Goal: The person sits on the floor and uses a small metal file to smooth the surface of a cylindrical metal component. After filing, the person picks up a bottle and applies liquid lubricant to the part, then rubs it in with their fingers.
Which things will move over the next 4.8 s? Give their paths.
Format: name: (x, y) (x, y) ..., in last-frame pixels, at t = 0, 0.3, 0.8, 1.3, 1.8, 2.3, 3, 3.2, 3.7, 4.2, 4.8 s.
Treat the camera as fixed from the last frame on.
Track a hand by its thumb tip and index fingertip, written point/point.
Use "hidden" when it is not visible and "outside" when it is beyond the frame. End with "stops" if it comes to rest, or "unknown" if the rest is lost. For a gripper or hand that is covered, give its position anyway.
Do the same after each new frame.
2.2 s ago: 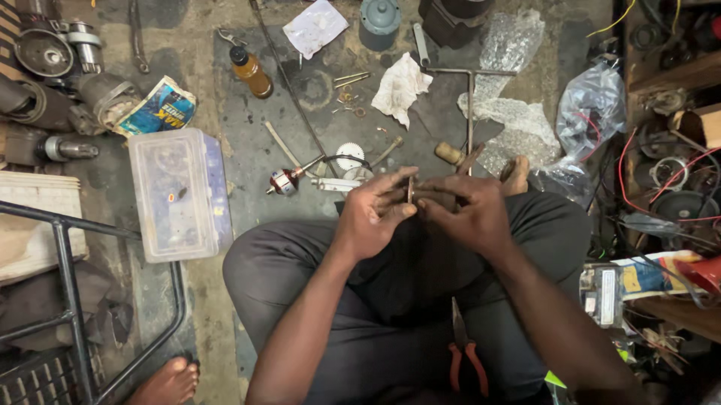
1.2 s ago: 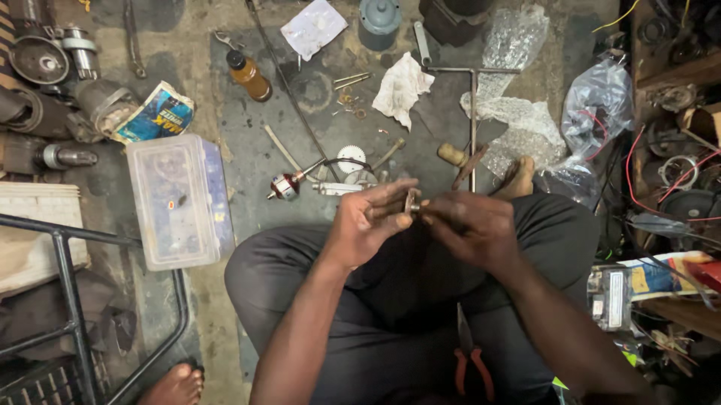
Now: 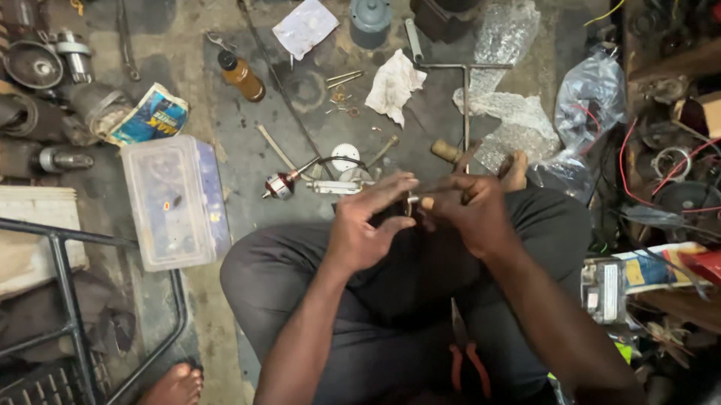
right hand: (427, 205)/(423, 200) (435, 204)/(429, 200) (439, 201)/(434, 199) (432, 206)/(430, 195) (434, 205)/(429, 199) (434, 203)/(433, 200) (443, 202)/(439, 196) (432, 205)/(433, 203) (444, 200)/(437, 194) (440, 200)/(439, 199) (443, 205)/(439, 200)

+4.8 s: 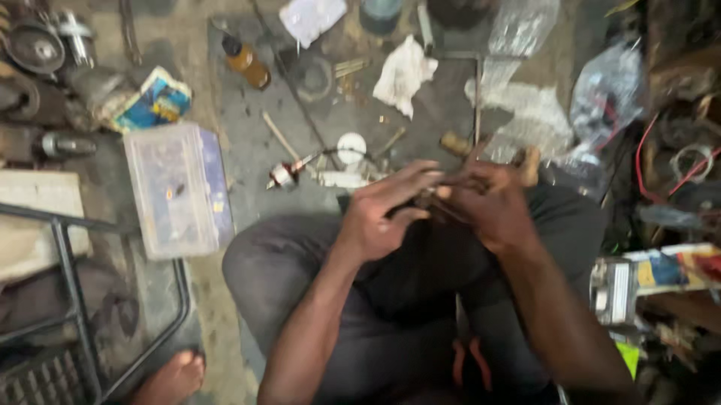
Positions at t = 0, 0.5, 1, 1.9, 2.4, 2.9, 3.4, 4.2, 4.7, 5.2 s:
metal shaft with round flange: (426, 196) (412, 182) (407, 184) (414, 196) (414, 192) (416, 195) (412, 193) (405, 192) (404, 192) (413, 192)
small dark piece of abrasive paper: hidden (453, 189) (461, 181) (434, 197) (445, 197) (449, 194) (450, 189) (451, 192) (457, 189) (447, 194)
left hand: (425, 212)/(431, 176) (414, 204)/(417, 165) (406, 204)/(406, 168) (421, 218)/(417, 173) (423, 211)/(419, 166) (426, 215)/(420, 170) (419, 217)/(416, 171) (410, 211)/(413, 169) (405, 211)/(405, 167) (415, 213)/(418, 172)
right hand: (447, 196)/(442, 190) (453, 187)/(452, 180) (463, 175)/(457, 165) (430, 199)/(431, 183) (434, 200)/(434, 183) (442, 196)/(441, 185) (442, 197)/(440, 187) (443, 199)/(440, 185) (452, 194)/(450, 180) (437, 195)/(437, 181)

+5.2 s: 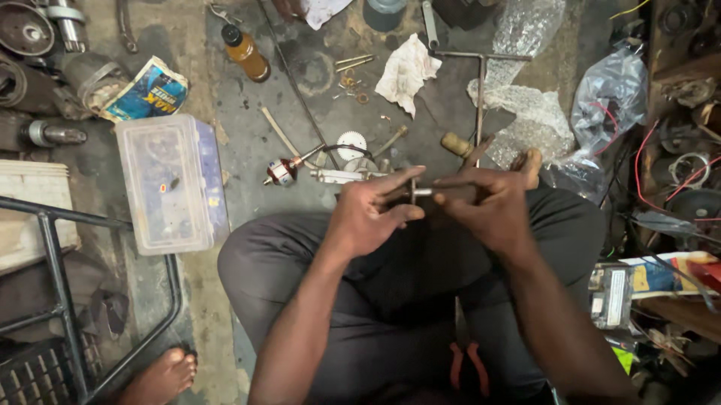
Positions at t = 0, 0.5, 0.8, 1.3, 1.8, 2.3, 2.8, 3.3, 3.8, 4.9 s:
metal shaft with round flange: (413, 191) (419, 196) (421, 196) (420, 201) (414, 185) (411, 190) (404, 183) (409, 189) (412, 190) (397, 195)
small dark piece of abrasive paper: (447, 194) (447, 193) (446, 195) (442, 199) (456, 186) (453, 194) (443, 184) (438, 190) (447, 193) (509, 208)
left hand: (416, 212)/(419, 171) (427, 218)/(426, 173) (425, 217)/(424, 173) (426, 219)/(423, 176) (417, 206)/(418, 168) (411, 208)/(414, 169) (409, 209)/(407, 165) (415, 214)/(417, 168) (417, 214)/(419, 173) (401, 231)/(398, 163)
right hand: (438, 195)/(437, 181) (440, 199)/(436, 187) (436, 201)/(435, 187) (435, 203)/(435, 193) (447, 192)/(446, 180) (449, 187)/(449, 178) (448, 188)/(438, 174) (435, 190)/(434, 182) (444, 193)/(442, 183) (505, 206)/(515, 177)

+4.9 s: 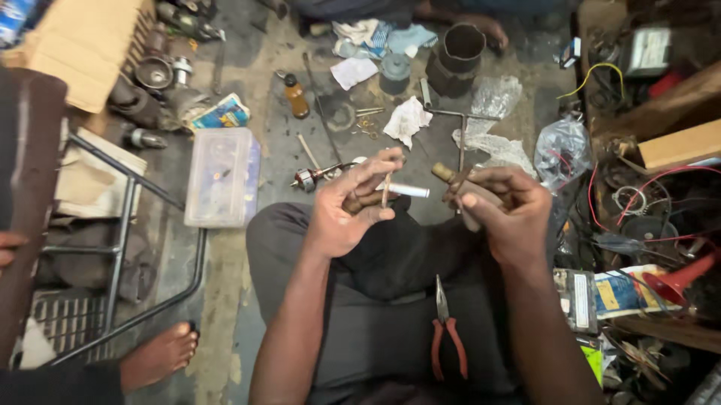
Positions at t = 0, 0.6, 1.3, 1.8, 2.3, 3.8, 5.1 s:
metal shaft with round flange: (390, 188) (398, 184) (404, 201) (398, 198) (407, 203) (400, 191) (409, 199)
small dark piece of abrasive paper: (470, 200) (455, 185) (438, 206) (430, 203) (428, 205) (442, 189) (429, 200)
left hand: (392, 216)/(390, 165) (402, 211)/(399, 157) (417, 225)/(408, 176) (407, 220)/(399, 175) (414, 221)/(408, 180) (405, 213)/(399, 175) (415, 216)/(411, 180)
right hand: (466, 198)/(473, 179) (450, 191)/(450, 172) (434, 215)/(436, 192) (423, 207)/(419, 197) (423, 208)/(417, 196) (439, 188)/(436, 181) (420, 202)/(419, 193)

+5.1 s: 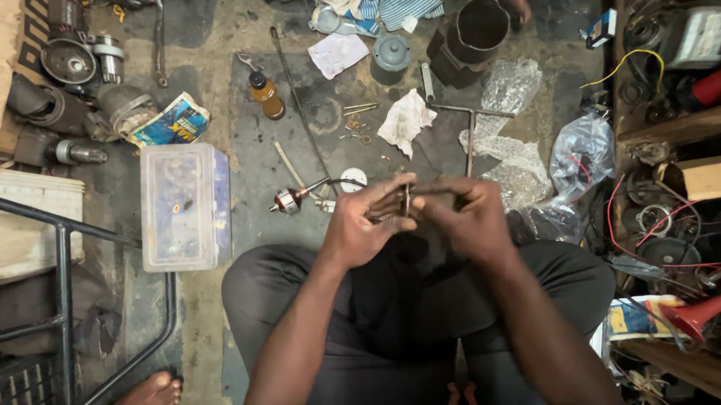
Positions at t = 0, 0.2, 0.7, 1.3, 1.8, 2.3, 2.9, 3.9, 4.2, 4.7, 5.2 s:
metal shaft with round flange: (407, 200) (378, 185) (372, 181) (373, 180) (386, 193) (393, 198) (396, 198) (401, 204) (407, 207) (407, 204) (412, 203)
small dark piece of abrasive paper: (429, 201) (468, 178) (444, 203) (425, 195) (428, 199) (430, 199) (428, 198) (427, 199) (429, 204) (428, 203) (434, 201)
left hand: (413, 220)/(411, 176) (384, 211)/(376, 163) (378, 208)/(367, 166) (379, 196)/(370, 160) (389, 218)/(388, 172) (399, 221)/(395, 175) (403, 222)/(398, 175) (408, 225)/(403, 179) (410, 221)/(406, 174) (413, 226)/(411, 177) (413, 221)/(412, 180)
right hand: (420, 203)/(419, 192) (473, 161)/(467, 157) (442, 188)/(443, 158) (429, 185)/(425, 167) (427, 192)/(416, 181) (429, 200)/(421, 186) (420, 204)/(417, 187) (420, 203)/(419, 189) (419, 204)/(418, 191) (415, 204)/(418, 194) (424, 203)/(421, 193)

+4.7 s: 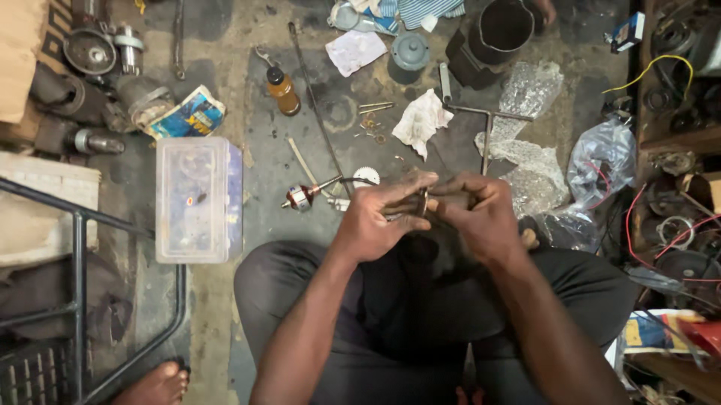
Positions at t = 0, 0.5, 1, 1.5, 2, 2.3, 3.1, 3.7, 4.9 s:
small dark piece of abrasive paper: (445, 202) (451, 200) (460, 197) (454, 197) (445, 203) (443, 204) (448, 200) (452, 202) (460, 206)
left hand: (430, 225)/(430, 175) (430, 220)/(431, 178) (414, 213)/(416, 170) (417, 216)/(418, 174) (424, 221)/(425, 177) (421, 224)/(423, 179) (420, 220)/(423, 179) (416, 223)/(421, 179) (422, 220)/(425, 179)
right hand: (432, 203)/(435, 193) (441, 201)/(438, 192) (451, 198)/(449, 189) (441, 202)/(440, 191) (435, 205)/(433, 193) (433, 203)/(432, 194) (438, 204)/(435, 193) (442, 206)/(442, 196) (444, 210)/(444, 198)

